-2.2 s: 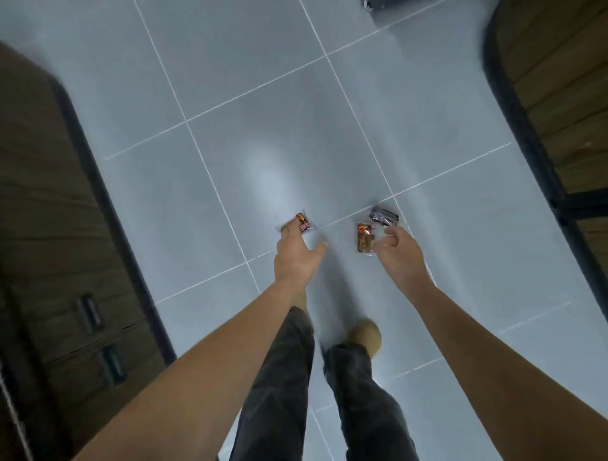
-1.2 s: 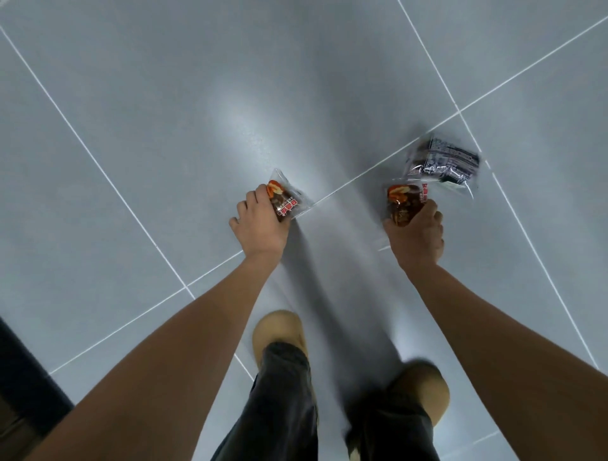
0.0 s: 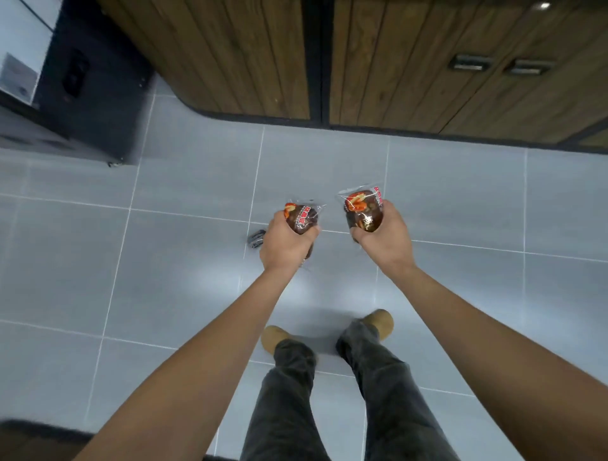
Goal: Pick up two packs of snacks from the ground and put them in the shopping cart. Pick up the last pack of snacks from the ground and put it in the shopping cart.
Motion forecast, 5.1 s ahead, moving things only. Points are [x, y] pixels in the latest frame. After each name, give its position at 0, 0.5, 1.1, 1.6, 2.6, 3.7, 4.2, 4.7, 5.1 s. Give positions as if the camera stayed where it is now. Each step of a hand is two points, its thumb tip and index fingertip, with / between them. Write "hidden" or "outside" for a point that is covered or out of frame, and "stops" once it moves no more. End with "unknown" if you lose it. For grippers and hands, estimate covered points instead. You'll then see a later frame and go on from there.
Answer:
brown snack pack with orange label: [302, 221] [572, 177] outside outside outside outside outside outside hidden
brown snack pack with orange label: [363, 211] outside outside outside outside outside outside outside outside
left hand: [318, 224]/[295, 217] [590, 191]/[542, 168] outside outside outside outside outside outside outside
right hand: [351, 228]/[367, 208] outside outside outside outside outside outside outside outside

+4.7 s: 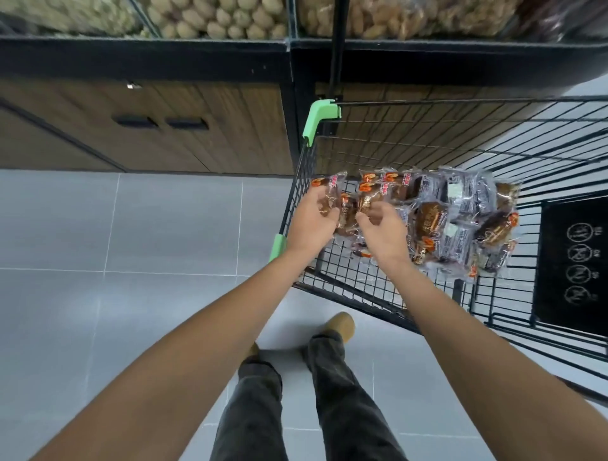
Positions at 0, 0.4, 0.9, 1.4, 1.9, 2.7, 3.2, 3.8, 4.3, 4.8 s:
left hand: [336, 209]/[330, 189] [220, 212]/[209, 184] outside outside outside outside outside outside outside outside
right hand: [359, 212]/[371, 201] [249, 208]/[254, 192] outside outside outside outside outside outside outside outside

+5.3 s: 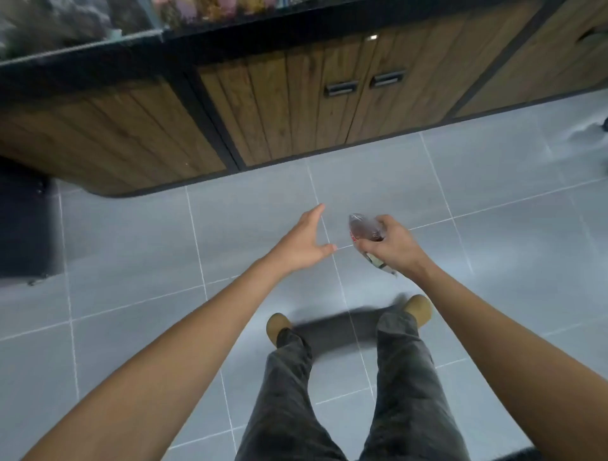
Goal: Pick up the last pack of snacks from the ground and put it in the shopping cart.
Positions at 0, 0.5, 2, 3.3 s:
dark snack pack in clear wrapper: [369, 238] outside outside outside
left hand: [334, 245]/[319, 204] outside outside outside
right hand: [357, 241]/[369, 224] outside outside outside

